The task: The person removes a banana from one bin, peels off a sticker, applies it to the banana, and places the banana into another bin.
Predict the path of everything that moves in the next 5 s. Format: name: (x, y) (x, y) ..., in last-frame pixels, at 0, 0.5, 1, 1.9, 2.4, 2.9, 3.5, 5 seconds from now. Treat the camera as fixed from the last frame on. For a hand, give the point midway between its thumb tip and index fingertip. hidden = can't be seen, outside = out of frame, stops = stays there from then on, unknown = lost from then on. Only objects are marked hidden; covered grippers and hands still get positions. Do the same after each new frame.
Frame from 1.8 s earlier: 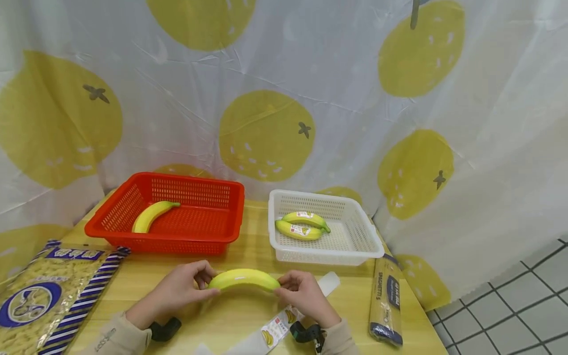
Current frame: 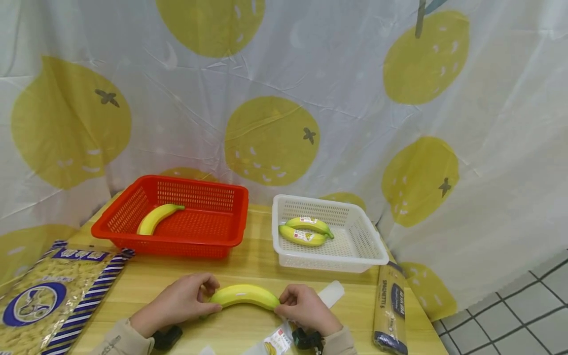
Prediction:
yellow banana: (245, 294) (241, 291) (226, 294) stops
white sticker backing strip: (288, 335) (288, 335) (283, 317) (268, 298) (268, 303) (267, 300) (258, 294) (241, 303)
banana label sticker: (278, 343) (278, 343) (277, 326) (267, 295) (261, 298) (260, 296) (253, 284) (241, 302)
left hand: (214, 300) outside (231, 351) (212, 281) (209, 276) (208, 275) (227, 287) (231, 307)
right hand: (271, 309) (271, 308) (270, 293) (266, 298) (267, 302) (269, 300) (258, 291) (239, 305)

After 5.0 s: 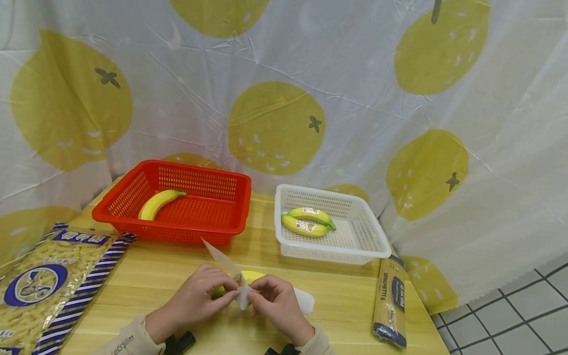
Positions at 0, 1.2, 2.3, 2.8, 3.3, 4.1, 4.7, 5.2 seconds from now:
white sticker backing strip: (248, 295) (250, 293) (253, 290) (257, 289) (258, 287) (291, 271) stops
banana label sticker: (243, 292) (242, 286) (242, 287) (242, 286) (240, 285) (236, 282) (241, 281) (251, 289)
right hand: (241, 294) (246, 290) (248, 288) (251, 286) (253, 284) (283, 269) (258, 275) (246, 275)

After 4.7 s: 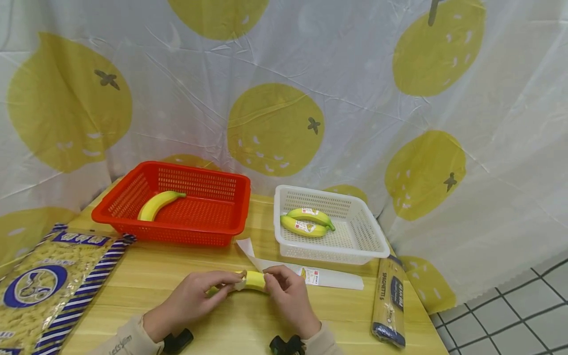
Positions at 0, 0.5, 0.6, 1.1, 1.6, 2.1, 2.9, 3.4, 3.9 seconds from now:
banana label sticker: (240, 281) (251, 290) (251, 287) (242, 286) (242, 282) stops
left hand: (232, 288) (239, 305) (237, 303) (227, 284) (228, 281) stops
right hand: (258, 276) (246, 275) (249, 273) (243, 283) (247, 271) (245, 273) (243, 277) (242, 276) (247, 280)

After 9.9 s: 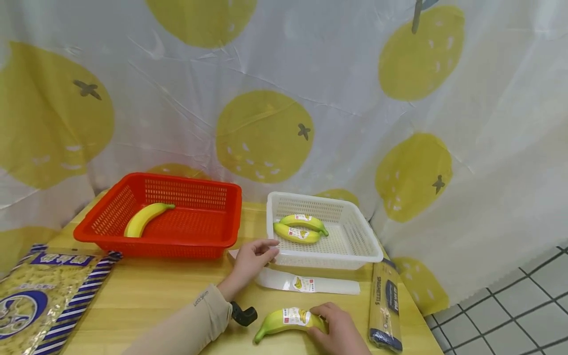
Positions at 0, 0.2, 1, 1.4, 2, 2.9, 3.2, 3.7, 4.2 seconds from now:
yellow banana: (291, 319) (293, 317) (296, 301) (313, 240) (308, 240) (302, 245) (301, 243) (306, 245) (306, 245)
banana label sticker: (296, 317) (300, 315) (302, 300) (321, 241) (304, 234) (301, 242) (300, 239) (303, 243) (303, 243)
left hand: (273, 248) (272, 247) (272, 248) (272, 247) (273, 248) (272, 248) (272, 247) (272, 249) (221, 223)
right hand: (301, 324) (304, 323) (307, 307) (325, 251) (315, 237) (308, 246) (307, 242) (291, 221) (245, 229)

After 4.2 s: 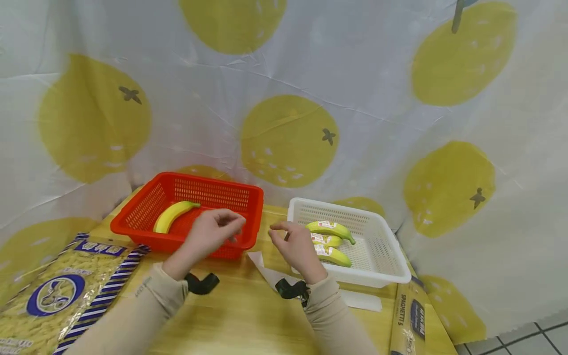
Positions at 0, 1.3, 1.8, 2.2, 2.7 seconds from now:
yellow banana: (172, 212) hidden (186, 207) (186, 206) (184, 194)
right hand: (263, 232) (237, 252) stops

